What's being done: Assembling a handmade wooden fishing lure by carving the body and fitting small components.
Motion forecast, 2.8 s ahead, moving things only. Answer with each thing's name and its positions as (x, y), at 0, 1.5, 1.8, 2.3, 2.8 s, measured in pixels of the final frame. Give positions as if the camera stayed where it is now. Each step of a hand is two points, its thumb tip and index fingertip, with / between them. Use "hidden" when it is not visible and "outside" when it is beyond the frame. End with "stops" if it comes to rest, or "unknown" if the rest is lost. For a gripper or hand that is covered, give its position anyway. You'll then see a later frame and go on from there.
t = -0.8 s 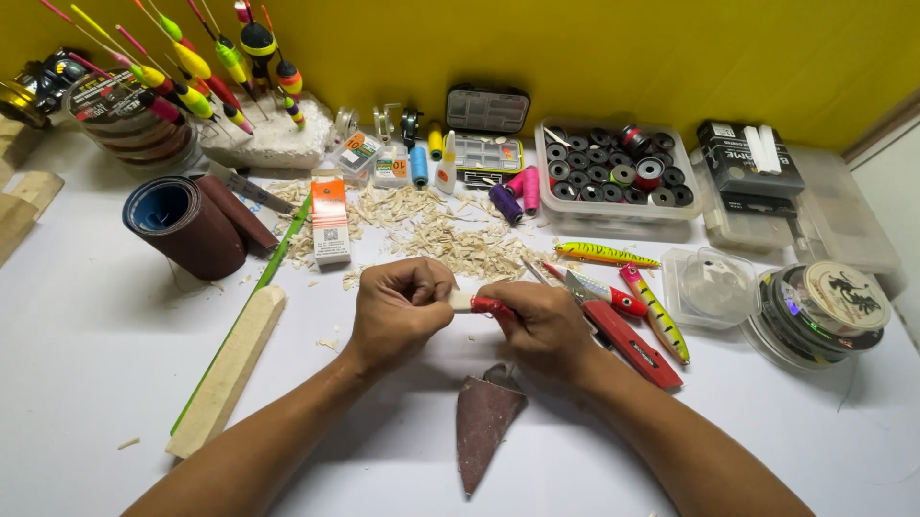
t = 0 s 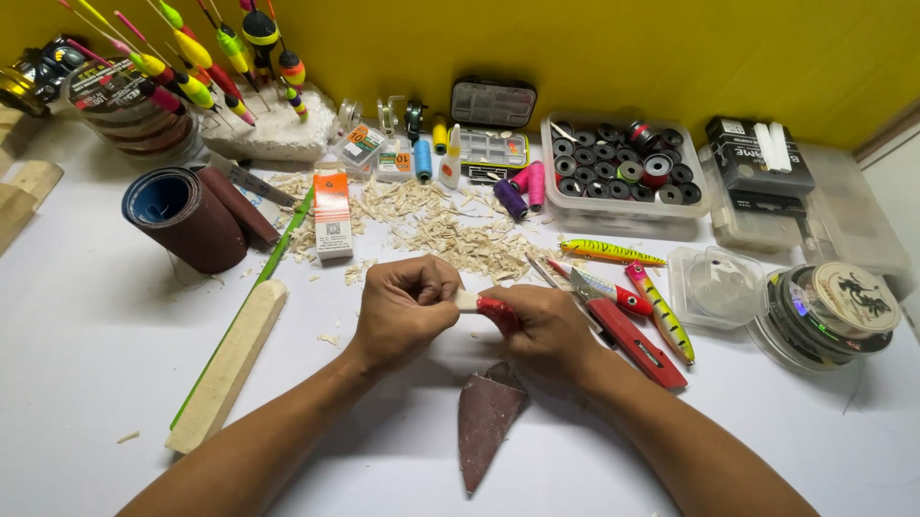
small carved wooden lure body: (466, 300) (465, 305) (451, 282) (462, 299) (458, 283)
small folded red sandpaper piece: (496, 310) (482, 299) (478, 286) (503, 295) (503, 290)
left hand: (451, 305)/(421, 312) (451, 309)/(426, 317) (434, 291)/(408, 302) (447, 303)/(425, 316) (451, 285)/(437, 295)
right hand: (476, 324)/(480, 311) (497, 291)/(482, 291) (485, 298)/(483, 307) (479, 324)/(466, 329) (481, 314)/(482, 321)

